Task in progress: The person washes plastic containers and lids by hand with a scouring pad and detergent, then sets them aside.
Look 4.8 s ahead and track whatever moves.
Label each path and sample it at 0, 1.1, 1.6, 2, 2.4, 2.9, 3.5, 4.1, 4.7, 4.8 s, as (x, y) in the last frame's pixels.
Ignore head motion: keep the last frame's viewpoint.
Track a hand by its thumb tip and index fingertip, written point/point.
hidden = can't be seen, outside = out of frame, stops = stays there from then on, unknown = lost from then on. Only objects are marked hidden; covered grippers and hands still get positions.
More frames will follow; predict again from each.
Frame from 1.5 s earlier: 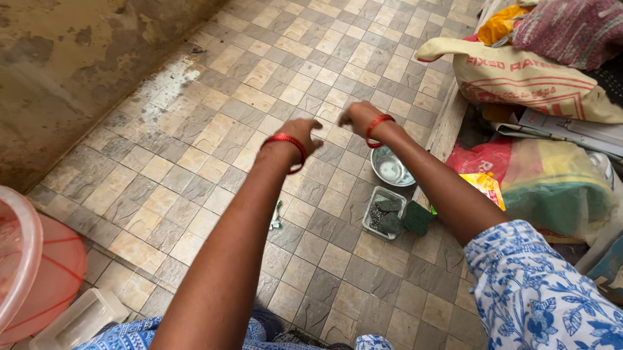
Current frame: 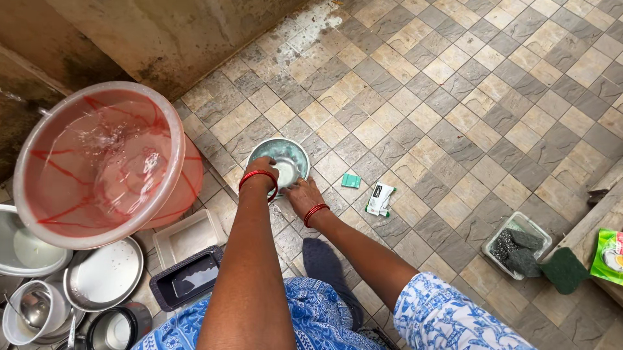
green and white soap wrapper: (380, 199) (380, 199) (400, 214) (515, 71) (526, 59) (540, 46) stops
yellow-green Vim detergent pouch: (609, 256) (609, 256) (609, 256) (609, 256) (609, 256) outside (369, 90) (186, 157) (252, 138) (259, 134)
left hand: (270, 171)/(273, 163) (265, 171)/(266, 165) (314, 169)/(313, 163) (418, 142)/(411, 133) (393, 157)/(390, 150) (387, 149)/(384, 145) (251, 57)/(249, 53) (186, 162)/(167, 150) (249, 189)/(235, 183) (258, 196)/(249, 197)
right hand: (289, 199)/(280, 188) (340, 196)/(338, 176) (401, 208)/(399, 201) (477, 134)/(503, 113) (407, 160)/(404, 146) (597, 255)/(620, 272) (382, 93)/(391, 90) (191, 146)/(182, 131) (279, 147)/(279, 145) (285, 144)/(284, 142)

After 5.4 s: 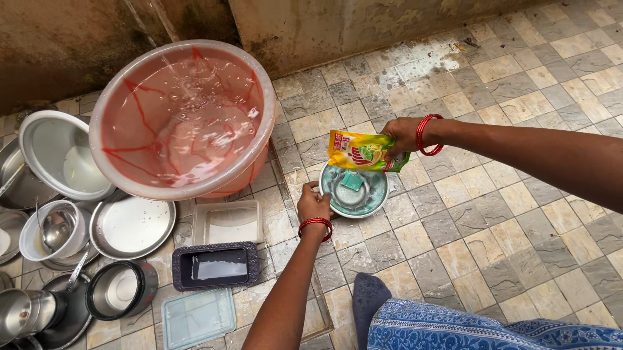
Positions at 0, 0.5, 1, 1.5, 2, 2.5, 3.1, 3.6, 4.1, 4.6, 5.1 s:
yellow-green Vim detergent pouch: (366, 152) (359, 130) (362, 134) (374, 158) (368, 163) (378, 158) (375, 156) (365, 158) (362, 154) stops
left hand: (328, 191)/(319, 182) (349, 202)/(330, 158) (326, 157)/(316, 148) (326, 154)/(326, 146) (319, 151)/(324, 155) (317, 147)/(315, 142) (297, 153)/(310, 162) (346, 172)/(365, 167) (350, 170)/(365, 164) stops
right hand: (389, 159)/(383, 152) (383, 141)/(376, 135) (380, 147)/(376, 142) (362, 156)/(362, 151) (359, 156)/(350, 149) (354, 146)/(347, 136) (358, 155)/(348, 145) (355, 157)/(353, 142) (342, 163)/(355, 152) (350, 163)/(352, 140) (350, 157)/(352, 134)

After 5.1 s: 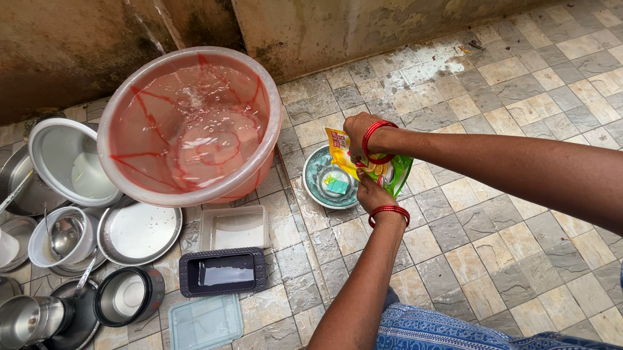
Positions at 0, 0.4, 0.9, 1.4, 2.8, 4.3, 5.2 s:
yellow-green Vim detergent pouch: (368, 161) (369, 163) (388, 168) (386, 165) (387, 163) (384, 159) (377, 162)
left hand: (357, 172)/(376, 168) (359, 178)/(375, 175) (323, 211)/(317, 202) (318, 171)/(312, 161) (316, 171)/(315, 163) (317, 152)/(318, 156) (326, 155)/(324, 157)
right hand: (356, 163)/(358, 140) (354, 163)/(357, 142) (364, 162)/(372, 147) (367, 161)/(365, 151) (364, 163)/(357, 150) (361, 157)/(359, 147) (357, 156)/(363, 151)

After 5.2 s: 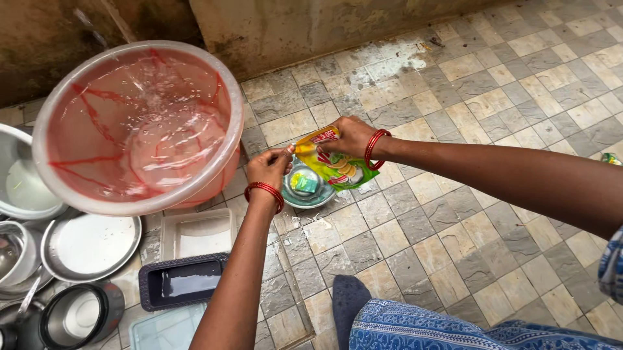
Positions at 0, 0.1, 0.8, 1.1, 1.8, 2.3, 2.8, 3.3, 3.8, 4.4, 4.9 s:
steel bowl with green soap residue: (308, 181) (308, 181) (308, 181) (308, 181) (308, 181) (308, 181) (309, 173) (298, 167) stops
yellow-green Vim detergent pouch: (334, 157) (333, 160) (535, 169) outside outside (556, 288) stops
left hand: (290, 151)/(288, 153) (292, 150)/(293, 152) (335, 162)/(330, 157) (527, 153)/(523, 153) outside/(619, 101) (307, 112)/(306, 114) (167, 155)/(156, 145) (227, 130)/(229, 129) (170, 142)/(160, 141) (285, 154)/(289, 151) (388, 175)/(395, 155)
right hand: (320, 150)/(327, 145) (315, 148)/(326, 149) (549, 156)/(553, 145) outside outside (475, 227)/(476, 221) (332, 188)/(344, 177) (293, 153)/(287, 152) (289, 165)/(285, 162) (305, 154)/(302, 148) (431, 208)/(430, 196)

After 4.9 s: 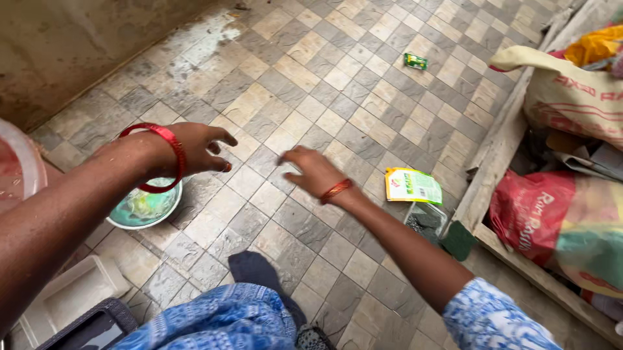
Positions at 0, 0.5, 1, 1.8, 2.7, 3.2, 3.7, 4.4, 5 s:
yellow-green Vim detergent pouch: (413, 186) (435, 172) (527, 170) (540, 175) stops
small white plastic scrubber tub: (424, 222) (424, 222) (424, 222) (341, 212) (307, 229) (307, 229) (300, 225) (235, 203) (235, 201)
worn dark scouring pad: (468, 220) (468, 220) (468, 220) hidden (268, 206) (229, 211) (205, 223) stops
steel wool scrubber: (451, 209) (451, 209) (451, 209) (451, 209) (451, 209) (451, 209) (287, 215) (219, 190) (400, 223)
left hand: (223, 170)/(229, 146) (400, 160)/(399, 142) (409, 176)/(404, 158) (337, 203)/(339, 193) (265, 211)/(257, 199) (221, 217)/(213, 211) (280, 231)/(268, 212) (231, 228)/(210, 193) (243, 215)/(236, 196)
right hand: (289, 178)/(285, 167) (416, 193)/(429, 176) (530, 167)/(528, 170) (352, 223)/(341, 218) (280, 200)/(277, 191) (309, 215)/(311, 204) (295, 215)/(294, 200) (236, 181)/(245, 188) (405, 235)/(405, 216)

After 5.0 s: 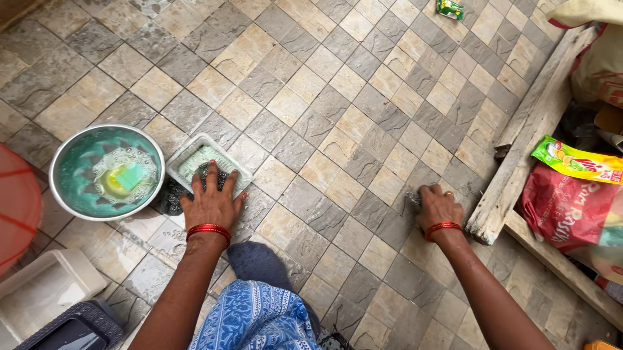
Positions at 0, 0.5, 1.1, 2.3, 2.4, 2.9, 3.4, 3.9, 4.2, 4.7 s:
steel bowl with green soap residue: (107, 172) (107, 172) (107, 172) (107, 172) (107, 172) (107, 172) (107, 172) (107, 172) (107, 172) (118, 184)
steel wool scrubber: (414, 200) (437, 199) (508, 181) (82, 187) (103, 178) (8, 246) outside (130, 199) (136, 184) (135, 174)
left hand: (242, 196)/(232, 173) (263, 179)/(252, 150) (281, 143)/(271, 114) outside outside outside outside outside outside/(40, 345) (113, 212)/(91, 202)
right hand: (422, 215)/(423, 193) (447, 207)/(457, 207) (513, 191)/(528, 181) (66, 192)/(72, 190) (95, 188)/(87, 179) outside outside (124, 228)/(115, 207) (147, 203)/(128, 198) (134, 194)/(126, 170)

